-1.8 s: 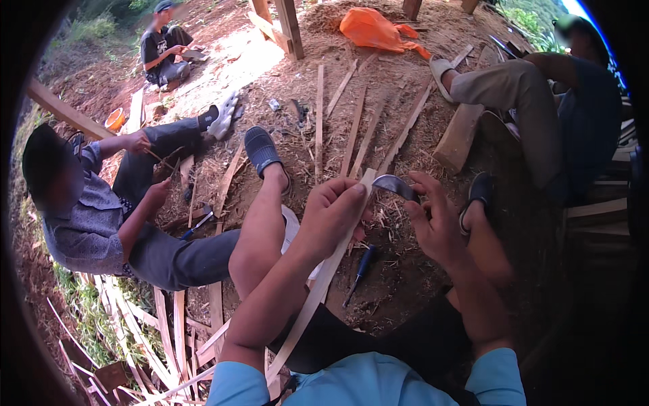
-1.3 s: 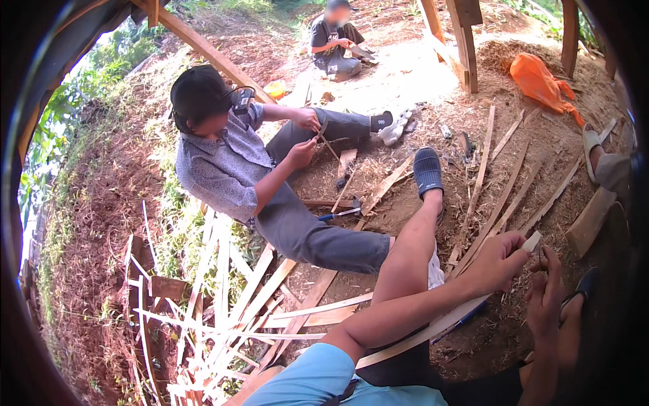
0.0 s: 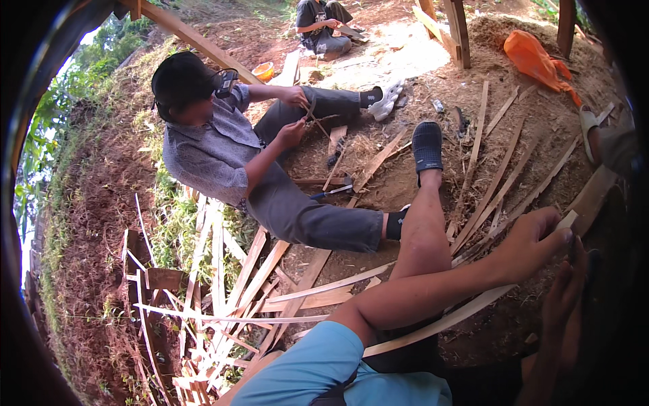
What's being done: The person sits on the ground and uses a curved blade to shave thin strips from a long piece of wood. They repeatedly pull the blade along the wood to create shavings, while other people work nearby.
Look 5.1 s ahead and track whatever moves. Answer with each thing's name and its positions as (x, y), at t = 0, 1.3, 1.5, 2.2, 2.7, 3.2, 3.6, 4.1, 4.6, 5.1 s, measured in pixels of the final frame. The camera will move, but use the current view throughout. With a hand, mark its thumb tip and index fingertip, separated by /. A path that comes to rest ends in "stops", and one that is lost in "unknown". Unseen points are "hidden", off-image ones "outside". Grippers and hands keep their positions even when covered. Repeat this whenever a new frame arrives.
long thin pale wooden strip: (473, 307) (497, 294) (502, 292) (484, 311) (476, 327) (483, 296) (471, 308) (475, 298) (465, 300) (471, 297)
curved metal knife: (573, 251) (555, 248) (559, 246) (560, 258) (618, 245) (556, 244) (562, 244) (569, 227) (565, 218) (564, 216)
left hand: (567, 231)/(561, 236) (552, 243)/(555, 222) (545, 227)/(554, 217) (545, 260)/(549, 233) (557, 275)/(559, 252) (547, 247)/(546, 230) (555, 247)/(557, 226) (552, 247)/(554, 250) (548, 238)/(551, 236) (559, 230)/(560, 237)
right hand: (566, 265)/(576, 242) (554, 265)/(565, 241) (557, 265)/(569, 242) (559, 278)/(569, 253) (606, 255)/(617, 237) (558, 267)/(565, 243) (561, 261)/(566, 240) (568, 254)/(572, 228) (564, 229)/(565, 203) (566, 234)/(567, 209)

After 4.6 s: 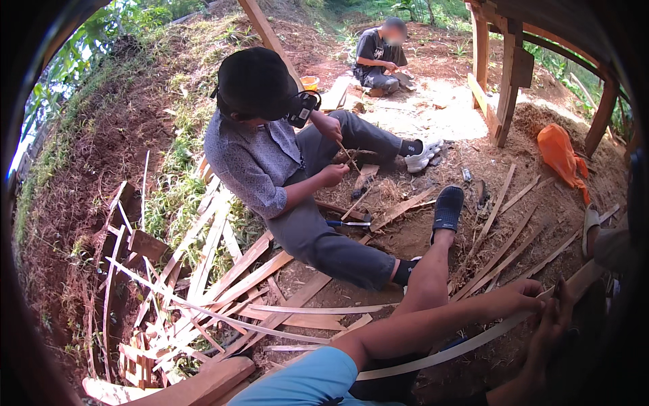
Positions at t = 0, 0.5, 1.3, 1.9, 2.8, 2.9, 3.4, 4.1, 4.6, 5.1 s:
long thin pale wooden strip: (467, 346) (470, 345) (487, 334) (495, 338) (487, 339) (489, 338) (495, 340) (499, 350) (491, 354) (490, 358)
curved metal knife: (557, 294) (556, 293) (544, 303) (546, 303) (542, 299) (543, 299) (578, 288) (550, 300) (571, 311) (563, 317)
left hand: (543, 306)/(544, 305) (552, 301)/(551, 307) (538, 291)/(532, 301) (542, 292)/(538, 305) (536, 288)/(537, 300) (537, 288)/(538, 299) (542, 297)/(536, 309) (542, 314)/(537, 324) (544, 309)/(541, 317) (545, 305)/(535, 320)
right hand: (554, 302)/(559, 283) (555, 307)/(559, 288) (543, 317)/(551, 302) (547, 316)/(553, 304) (541, 314)/(548, 300) (542, 314)/(549, 300) (574, 301)/(578, 291) (558, 310)/(562, 299) (558, 317)/(568, 300) (556, 315)/(575, 305)

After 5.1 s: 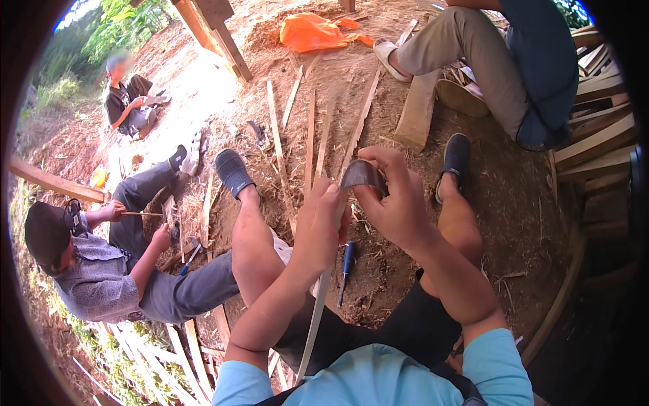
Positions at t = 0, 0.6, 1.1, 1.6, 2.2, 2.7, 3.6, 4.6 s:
long thin pale wooden strip: (324, 280) (324, 283) (323, 283) (313, 273) (308, 274) (305, 275) (297, 254) (296, 274)
curved metal knife: (366, 174) (364, 160) (380, 152) (342, 179) (336, 191) (338, 192) (333, 187) (341, 180)
left hand: (329, 185)/(344, 202) (327, 180)/(346, 202) (321, 177)/(342, 204) (308, 180)/(330, 191) (313, 190)/(332, 194) (297, 188)/(327, 197) (296, 180)/(311, 188) (293, 186)/(315, 189)
right hand: (356, 179)/(366, 151) (355, 175)/(365, 151) (357, 172)/(369, 150) (349, 192)/(354, 167) (353, 204)/(348, 189) (354, 202)/(349, 189) (352, 200)/(347, 184) (355, 196)/(345, 180)

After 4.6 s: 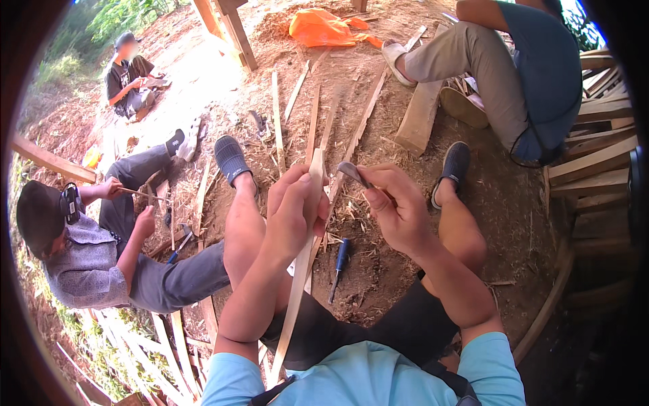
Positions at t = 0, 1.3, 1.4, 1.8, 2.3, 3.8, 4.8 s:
curved metal knife: (354, 174) (352, 176) (352, 174) (359, 159) (405, 102) (351, 171) (353, 179)
left hand: (306, 176)/(326, 181) (324, 186)/(329, 197) (324, 186)/(328, 197) (328, 176)/(333, 189) (338, 182)/(341, 196) (326, 172)/(335, 188) (315, 169)/(326, 187)
right hand: (366, 191)/(358, 174) (373, 188)/(363, 174) (374, 185)/(365, 170) (378, 172)/(372, 153) (411, 125)/(407, 113) (373, 181)/(368, 163) (374, 191)/(366, 174)

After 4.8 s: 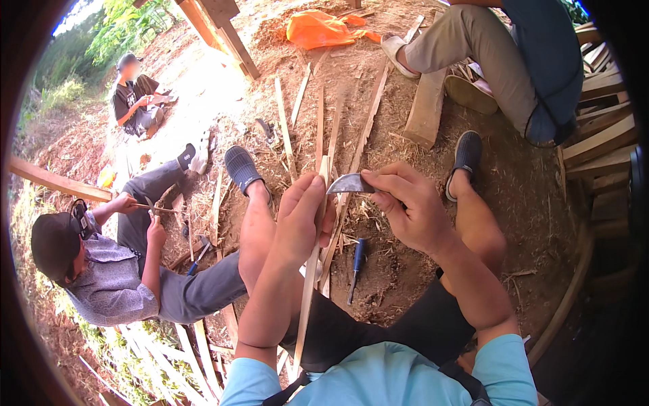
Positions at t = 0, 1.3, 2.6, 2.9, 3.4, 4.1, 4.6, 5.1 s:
curved metal knife: (355, 183) (363, 154) (351, 170) (349, 174) (346, 153) (341, 175) (346, 173) (381, 141)
left hand: (316, 176)/(328, 194) (339, 188)/(344, 206) (318, 166)/(334, 184) (319, 170)/(334, 189) (320, 175)/(327, 196) (320, 178)/(326, 190) (321, 184)/(325, 197) (331, 183)/(338, 202)
right hand: (377, 193)/(368, 177) (388, 155)/(384, 137) (374, 183)/(363, 166) (373, 185)/(359, 169) (373, 161)/(364, 144) (363, 188)/(353, 172) (373, 186)/(357, 165) (402, 158)/(393, 136)

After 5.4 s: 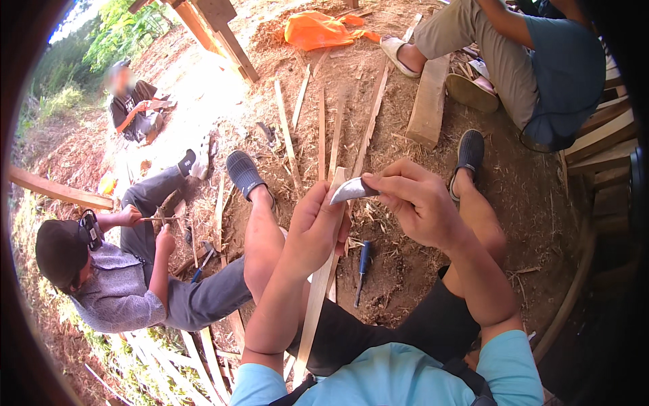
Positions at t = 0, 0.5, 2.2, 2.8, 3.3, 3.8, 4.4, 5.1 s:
long thin pale wooden strip: (320, 279) (335, 297) (309, 284) (323, 284) (332, 306) (314, 283) (343, 317) (324, 285)
curved metal knife: (358, 188) (414, 105) (349, 198) (358, 195) (407, 119) (350, 194) (435, 100) (370, 191)
left hand: (336, 190)/(347, 201) (363, 212)/(368, 228) (318, 194)/(334, 211) (330, 195)/(349, 206) (355, 213)/(357, 235) (324, 193)/(337, 210) (381, 220)/(377, 239) (339, 194)/(345, 213)
right hand: (383, 195)/(369, 179) (421, 136)/(416, 118) (370, 209)/(358, 189) (380, 200)/(364, 180) (404, 153)/(402, 134) (372, 203)/(358, 185) (428, 135)/(423, 119) (392, 200)/(378, 181)

